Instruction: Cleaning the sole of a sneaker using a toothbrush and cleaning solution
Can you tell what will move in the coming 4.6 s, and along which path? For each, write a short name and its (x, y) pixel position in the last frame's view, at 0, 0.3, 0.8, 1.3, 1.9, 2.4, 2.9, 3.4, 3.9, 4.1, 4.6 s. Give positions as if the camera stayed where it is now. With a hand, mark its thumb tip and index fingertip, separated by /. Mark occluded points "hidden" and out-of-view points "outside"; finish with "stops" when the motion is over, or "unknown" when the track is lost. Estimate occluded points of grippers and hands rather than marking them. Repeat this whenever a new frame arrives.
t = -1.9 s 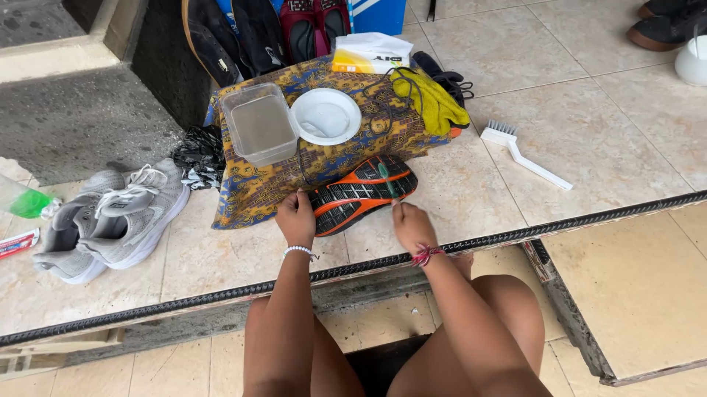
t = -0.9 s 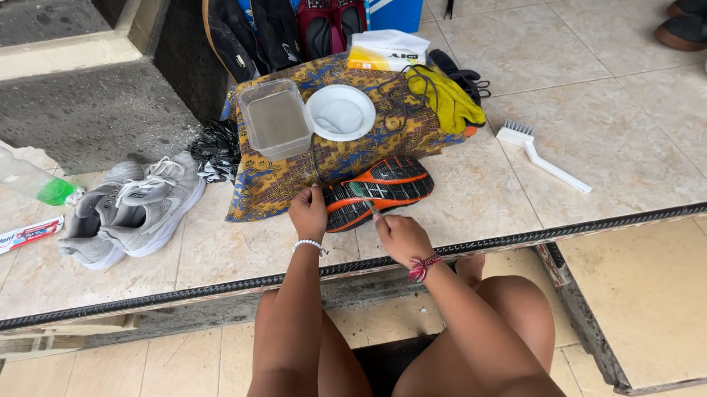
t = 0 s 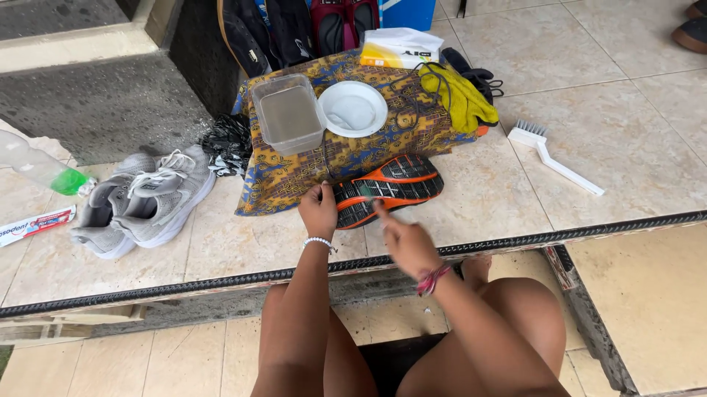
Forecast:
green and white toothbrush: (376, 205) (425, 178) (422, 184) (394, 192) (386, 209) (398, 199) (406, 193) (418, 183) (404, 189) (412, 182) (404, 184)
right hand: (388, 229)/(375, 203) (428, 198)/(418, 174) (427, 203)/(415, 183) (402, 216)/(390, 198) (396, 233)/(384, 225) (402, 223)/(394, 219) (416, 213)/(405, 202) (423, 207)/(411, 181) (414, 209)/(403, 185) (413, 206)/(402, 182) (407, 205)/(400, 183)

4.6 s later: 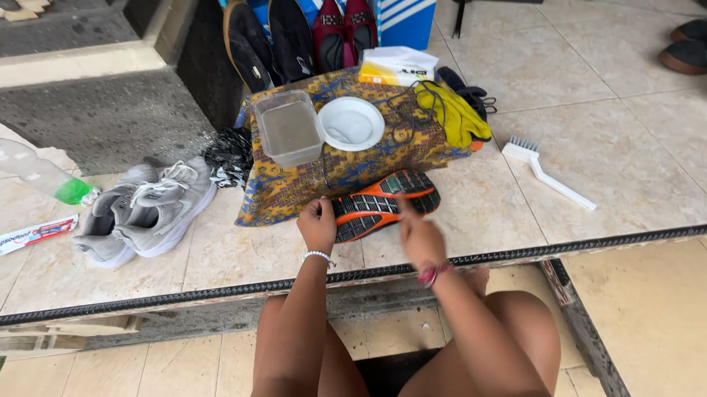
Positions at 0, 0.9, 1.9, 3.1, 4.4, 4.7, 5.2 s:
green and white toothbrush: (399, 197) (418, 192) (396, 200) (410, 196) (397, 195) (376, 210) (386, 208)
right hand: (402, 218)/(395, 196) (417, 217)/(412, 189) (396, 221)/(387, 213) (416, 214)/(410, 191) (405, 220)/(399, 194) (385, 239)/(373, 208) (393, 232)/(384, 206)

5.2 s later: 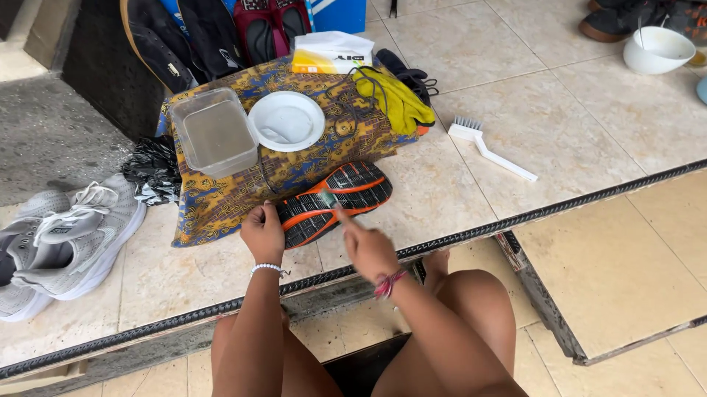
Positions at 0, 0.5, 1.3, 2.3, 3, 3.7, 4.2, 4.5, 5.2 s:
green and white toothbrush: (336, 210) (359, 191) (331, 186) (266, 176) (311, 214) (296, 232) (336, 194) (349, 195) (333, 215)
left hand: (267, 209)/(275, 225) (266, 208)/(275, 225) (266, 207)/(275, 223) (263, 204)/(274, 220) (262, 206)/(275, 217) (264, 213)/(277, 219) (268, 209)/(277, 222) (280, 201)/(277, 220) (280, 200)/(277, 218)
right hand: (346, 234)/(334, 207) (366, 212)/(359, 186) (341, 208)/(332, 177) (285, 190)/(270, 174) (328, 240)/(312, 222) (312, 260)/(300, 251) (346, 222)/(336, 202) (352, 224)/(346, 212) (342, 246)/(328, 216)

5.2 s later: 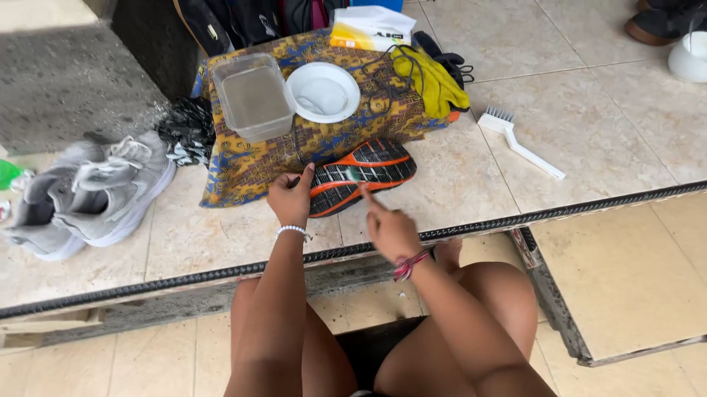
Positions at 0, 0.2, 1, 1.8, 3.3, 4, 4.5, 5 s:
green and white toothbrush: (362, 186) (379, 173) (405, 170) (393, 165) (355, 184) (394, 161) (380, 174) (384, 172)
right hand: (369, 217)/(357, 187) (382, 201)/(373, 173) (410, 190)/(403, 167) (399, 189)/(392, 164) (367, 211)/(359, 184) (395, 188)/(388, 160) (387, 199)/(378, 172) (389, 197)/(383, 170)

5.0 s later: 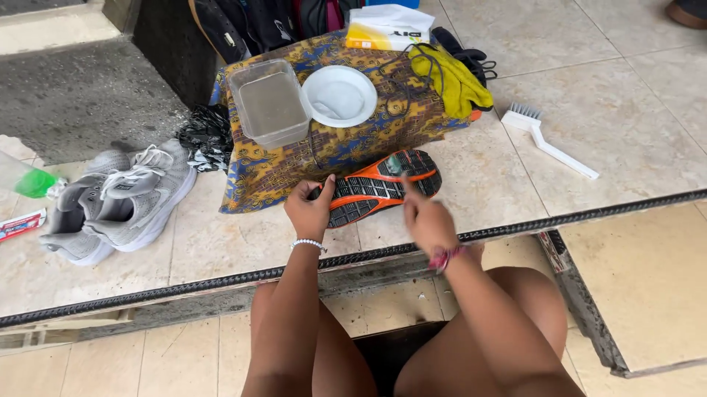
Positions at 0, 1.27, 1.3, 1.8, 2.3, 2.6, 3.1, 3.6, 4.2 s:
green and white toothbrush: (402, 178) (415, 171) (417, 166) (420, 176) (416, 185) (412, 184) (388, 182) (370, 190) (412, 182)
right hand: (408, 203)/(401, 174) (418, 193)/(412, 170) (419, 189)/(413, 167) (427, 200)/(419, 175) (429, 206)/(417, 186) (420, 205)/(412, 182) (393, 205)/(389, 175) (380, 211)/(366, 185) (414, 195)/(403, 170)

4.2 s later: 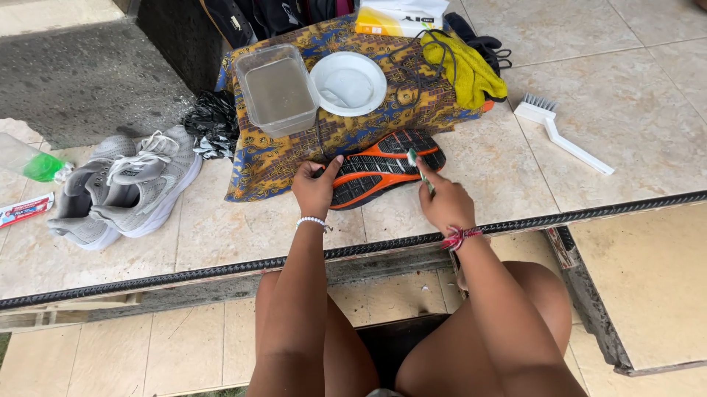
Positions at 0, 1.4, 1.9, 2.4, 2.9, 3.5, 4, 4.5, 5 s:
green and white toothbrush: (421, 173) (437, 163) (406, 177) (422, 175) (440, 166) (451, 159) (429, 150) (405, 152) (390, 168)
right hand: (423, 187)/(412, 161) (435, 184)/(430, 155) (413, 197)/(405, 168) (430, 195)/(421, 168) (445, 188)/(435, 161) (451, 177)/(449, 154) (429, 171)/(428, 148) (403, 180)/(399, 151) (393, 191)/(388, 164)

